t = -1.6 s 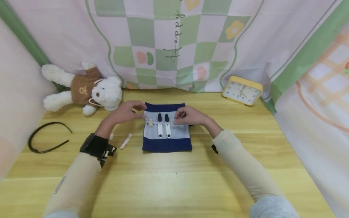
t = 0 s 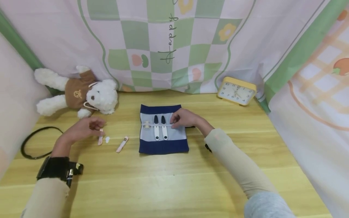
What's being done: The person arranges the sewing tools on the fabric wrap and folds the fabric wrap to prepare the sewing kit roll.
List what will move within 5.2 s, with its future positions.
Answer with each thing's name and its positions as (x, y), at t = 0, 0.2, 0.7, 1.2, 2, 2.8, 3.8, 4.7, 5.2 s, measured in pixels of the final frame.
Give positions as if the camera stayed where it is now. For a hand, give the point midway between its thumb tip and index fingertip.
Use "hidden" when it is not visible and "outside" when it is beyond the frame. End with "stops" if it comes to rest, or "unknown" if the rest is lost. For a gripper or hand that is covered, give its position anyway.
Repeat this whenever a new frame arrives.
pink hair clip: (100, 137) (101, 137) (102, 136) (102, 132) (117, 123) (133, 119) (154, 114) (165, 114) (167, 116)
left hand: (113, 128) (112, 129) (112, 131) (112, 126) (126, 117) (142, 113) (162, 108) (171, 108) (174, 111)

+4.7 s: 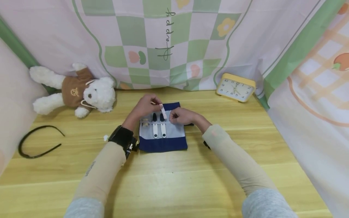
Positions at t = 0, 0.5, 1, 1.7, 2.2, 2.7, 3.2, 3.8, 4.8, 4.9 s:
pink hair clip: (164, 111) (166, 114) (167, 116) (167, 116) (168, 119) (168, 122) stops
left hand: (169, 106) (173, 109) (175, 110) (175, 110) (175, 112) (175, 116) (176, 115) (163, 112) (138, 128) (138, 129)

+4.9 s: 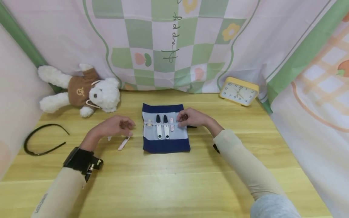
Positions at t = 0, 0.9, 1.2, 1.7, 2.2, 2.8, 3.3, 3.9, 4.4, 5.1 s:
pink hair clip: (124, 143) (125, 142) (128, 140) (131, 131) (139, 124) (154, 118) (162, 114) (169, 112) (172, 114) (176, 116)
left hand: (142, 130) (138, 136) (139, 133) (141, 123) (149, 116) (163, 111) (171, 108) (176, 105) (179, 108) (182, 110)

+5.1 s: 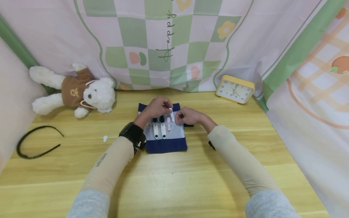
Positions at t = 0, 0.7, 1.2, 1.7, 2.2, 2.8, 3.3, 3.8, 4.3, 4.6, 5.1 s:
pink hair clip: (172, 115) (173, 116) (172, 116) (174, 116) (175, 115) (177, 118) (178, 122) (179, 125) stops
left hand: (179, 109) (179, 110) (179, 110) (180, 110) (182, 110) (183, 113) (184, 116) (184, 117) (181, 113) (172, 113) (154, 114)

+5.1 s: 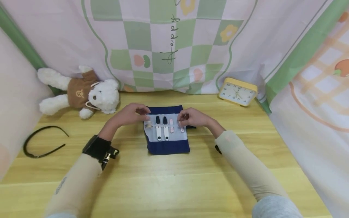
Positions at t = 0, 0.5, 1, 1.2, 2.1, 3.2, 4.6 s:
small white clip: (109, 139) (109, 139) (109, 139) (109, 139) (109, 138) (120, 125) (144, 116)
left hand: (157, 116) (140, 119) (124, 123) (120, 125) (118, 138) (128, 125) (152, 114)

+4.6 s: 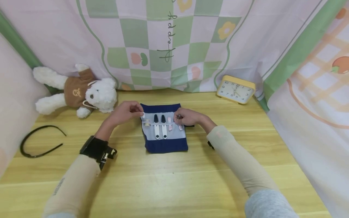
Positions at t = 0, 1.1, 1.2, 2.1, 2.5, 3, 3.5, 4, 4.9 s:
small white clip: (142, 115) (159, 111) (161, 111) (170, 112) (170, 113) (171, 115) (172, 116) (173, 116) (173, 119)
left hand: (150, 113) (167, 109) (168, 109) (177, 111) (176, 111) (178, 113) (179, 114) stops

